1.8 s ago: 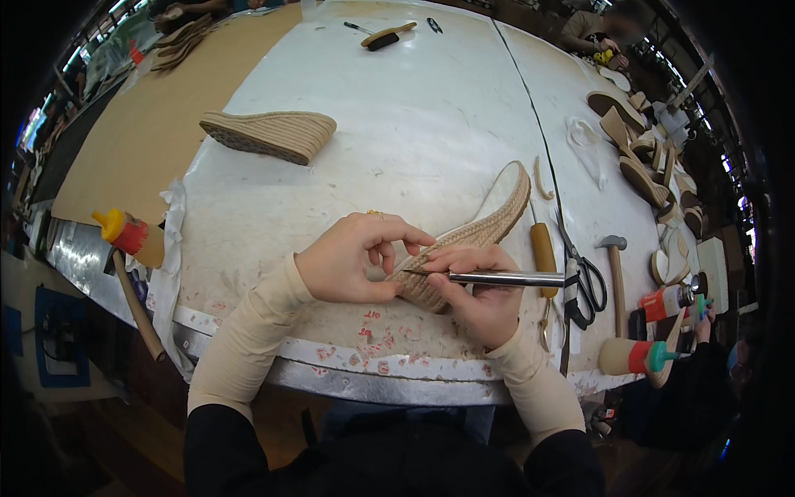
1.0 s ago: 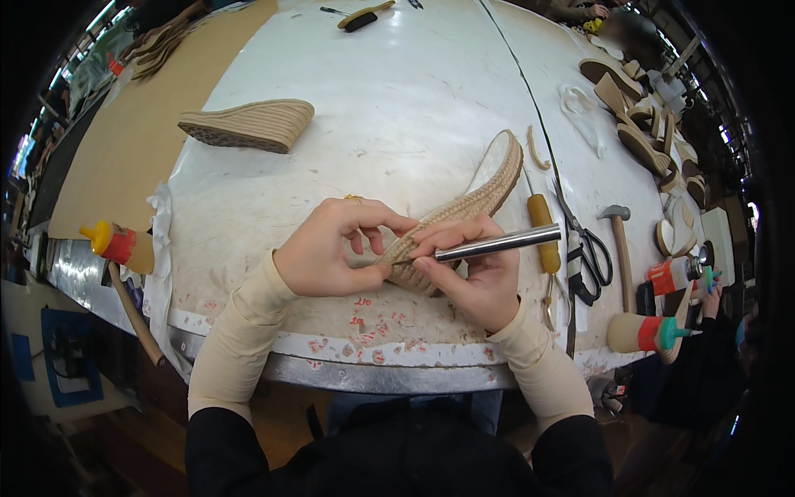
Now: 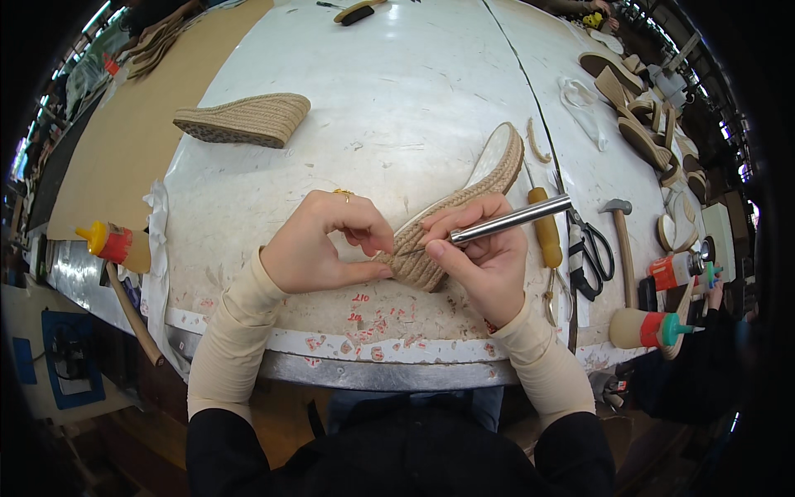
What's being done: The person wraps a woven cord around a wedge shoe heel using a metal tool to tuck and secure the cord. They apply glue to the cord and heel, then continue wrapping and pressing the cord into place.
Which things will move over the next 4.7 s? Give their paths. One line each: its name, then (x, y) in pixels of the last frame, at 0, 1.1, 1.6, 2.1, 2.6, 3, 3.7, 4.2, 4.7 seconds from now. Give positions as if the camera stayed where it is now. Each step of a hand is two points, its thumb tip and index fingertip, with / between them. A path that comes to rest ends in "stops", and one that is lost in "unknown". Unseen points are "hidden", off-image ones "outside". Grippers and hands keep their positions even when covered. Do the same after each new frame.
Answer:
steel-handled awl: (499, 224) (491, 230) (499, 225) (494, 220) (504, 212) (503, 211) (489, 210) (485, 206) (494, 209)
left hand: (384, 276)/(391, 247) (388, 277)/(407, 231) (388, 268)/(392, 246) (387, 261)/(395, 222) (396, 277)/(402, 241) (392, 260)/(387, 252) (394, 258)/(400, 231) (400, 276)/(408, 236) (392, 265)/(409, 234)
right hand: (433, 246)/(456, 220) (423, 257)/(452, 226) (433, 248)/(462, 216) (430, 249)/(462, 207) (439, 242)/(476, 195) (438, 243)/(473, 197) (428, 245)/(459, 204) (424, 241)/(454, 201) (430, 243)/(463, 200)

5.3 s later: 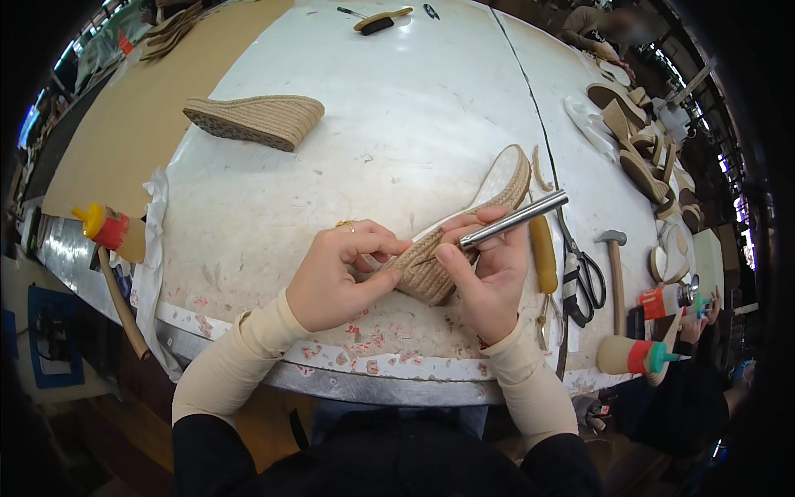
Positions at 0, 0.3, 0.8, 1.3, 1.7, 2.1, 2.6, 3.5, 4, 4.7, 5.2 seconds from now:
steel-handled awl: (504, 225) (493, 221) (495, 217) (489, 219) (498, 223) (568, 231) (530, 258) stops
glue bottle with green cap: (632, 355) (632, 355) (632, 355) (632, 355) (632, 355) (632, 355) (632, 355) (660, 344) (554, 259) (543, 271) (538, 269)
left hand: (392, 274)/(412, 248) (398, 285)/(412, 243) (400, 284)/(413, 242) (398, 283)/(414, 242) (394, 275)/(413, 242) (399, 271)/(406, 239) (418, 263)/(419, 199) (446, 200)/(461, 199) (455, 210)/(471, 204) stops
right hand: (437, 249)/(473, 210) (432, 250)/(464, 212) (434, 244)/(468, 207) (429, 248)/(462, 212) (434, 250)/(468, 214) (504, 239)/(540, 213) (530, 307)/(550, 283) (626, 350)/(675, 311) (556, 273)/(569, 219) (523, 282)/(562, 228) (524, 281)/(562, 225)

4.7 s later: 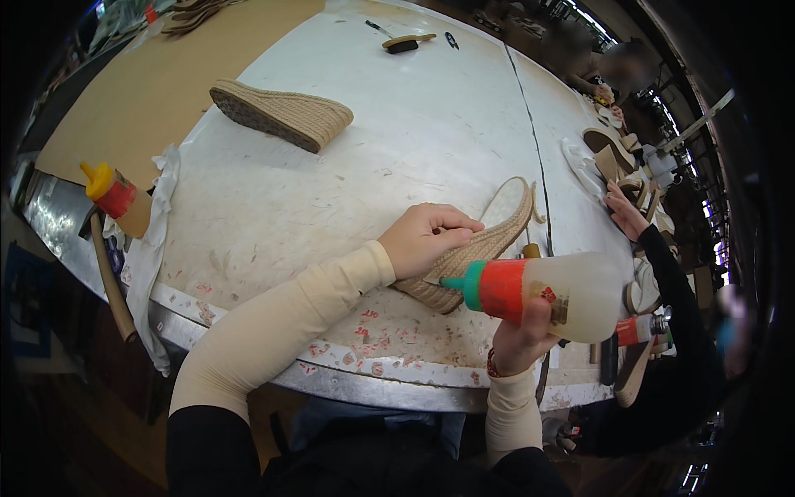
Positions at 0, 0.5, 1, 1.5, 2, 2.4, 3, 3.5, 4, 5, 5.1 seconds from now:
jute-wrapped wedge sole: (478, 246) (478, 247) (477, 245) (468, 250) (463, 247) (463, 262) (462, 275) stops
steel-handled awl: (522, 284) (522, 284) (522, 284) (522, 284) (522, 284) (522, 284) (514, 278) (516, 287) (581, 244) (561, 252) (562, 252)
glue bottle with green cap: (540, 293) (536, 292) (535, 282) (598, 331) (597, 370) (608, 370) stops
left hand: (467, 237)/(480, 233) (467, 237)/(480, 232) (465, 236)/(479, 232) (457, 234)/(472, 231) (452, 233)/(464, 229) (449, 249)/(461, 246) (451, 260)/(472, 254) (455, 260)/(472, 254) (467, 283)/(466, 260) (481, 289)/(480, 256) (482, 289)/(480, 257)
right hand: (524, 301)/(557, 259) (525, 300)/(557, 256) (540, 286)/(543, 251) (617, 333)/(597, 317) (608, 382)/(602, 355) (581, 352)/(575, 332) (507, 313)/(517, 300) (521, 309)/(531, 276) (536, 259)/(546, 238) (510, 263)/(533, 245) (510, 263)/(533, 246)

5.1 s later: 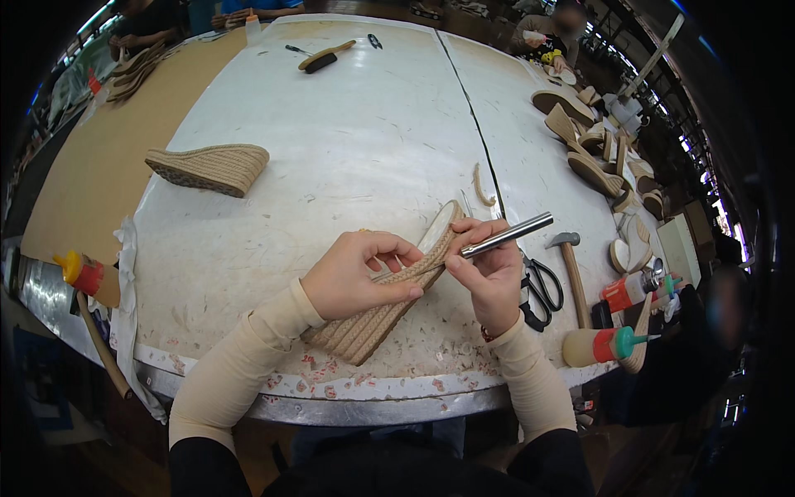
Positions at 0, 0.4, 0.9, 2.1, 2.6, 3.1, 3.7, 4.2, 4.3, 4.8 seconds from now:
steel-handled awl: (499, 237) (505, 235) (507, 235) (500, 213) (503, 212) (516, 229) (433, 288) (424, 306) stops
left hand: (421, 296)/(418, 261) (411, 275)/(417, 264) (410, 276)/(415, 265) (424, 286)/(419, 267) (425, 284)/(420, 266) (409, 255)/(418, 243) (337, 319)/(364, 261) (341, 348)/(343, 313) (341, 346)/(342, 314) (339, 349)/(338, 318)
right hand: (447, 261)/(470, 237) (454, 254)/(479, 232) (457, 255)/(480, 234) (457, 237)/(473, 213) (460, 236)/(478, 214) (478, 237)/(492, 219) (382, 315)/(398, 291) (372, 328)/(389, 311) stops

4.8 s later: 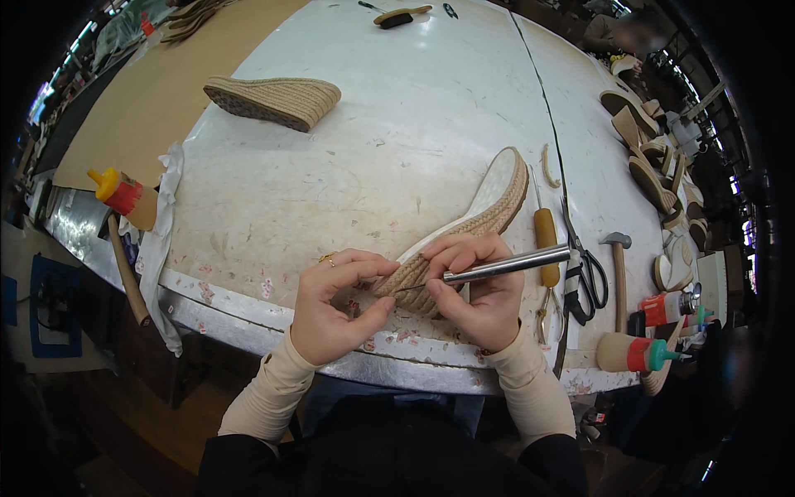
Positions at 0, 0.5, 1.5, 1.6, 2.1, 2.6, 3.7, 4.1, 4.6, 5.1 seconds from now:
steel-handled awl: (497, 267) (502, 261) (500, 260) (508, 256) (526, 246) (502, 261) (499, 259) (492, 257) (499, 244) (500, 245)
left hand: (387, 300)/(394, 267) (388, 299)/(389, 276) (386, 301)/(388, 275) (387, 299)/(389, 273) (394, 278)/(395, 269) (363, 268)/(360, 252) (383, 291)/(390, 265) (400, 298)/(394, 267) (410, 288)/(402, 271) (391, 279)/(397, 267)
right hand: (428, 286)/(453, 269) (433, 280)/(458, 260) (433, 280)/(459, 255) (441, 276)/(468, 251) (467, 263)/(496, 240) (433, 277)/(470, 240) (433, 277)/(469, 241) (427, 278)/(460, 243) (440, 268)/(474, 237) (443, 263)/(477, 235)

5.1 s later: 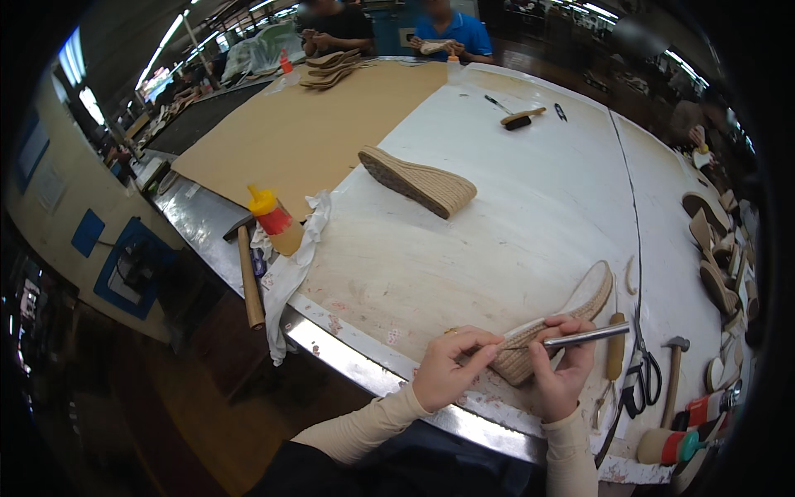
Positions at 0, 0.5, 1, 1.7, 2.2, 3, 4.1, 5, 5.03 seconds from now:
jute-wrapped wedge sole: (556, 323) (559, 321) (557, 323) (553, 325) (557, 331) (592, 267) (520, 279) (523, 291) (523, 292)
steel-handled awl: (579, 337) (593, 339) (585, 338) (641, 331) (648, 331) (662, 346) (573, 352) (572, 311) (572, 313)
left hand: (491, 351)/(498, 343) (481, 349)/(478, 342) (484, 345)/(486, 338) (442, 279)/(448, 257) (492, 347)/(524, 306) (556, 247)/(580, 215) (488, 208)/(542, 232) (495, 217)/(550, 246) (494, 220)/(549, 247)
right hand: (534, 345)/(564, 327) (547, 348)/(576, 328) (541, 348)/(567, 326) (612, 326)/(630, 311) (624, 321)/(639, 312) (650, 318)/(656, 315) (576, 353)/(572, 331) (569, 332)/(577, 326) (568, 334)/(576, 328)

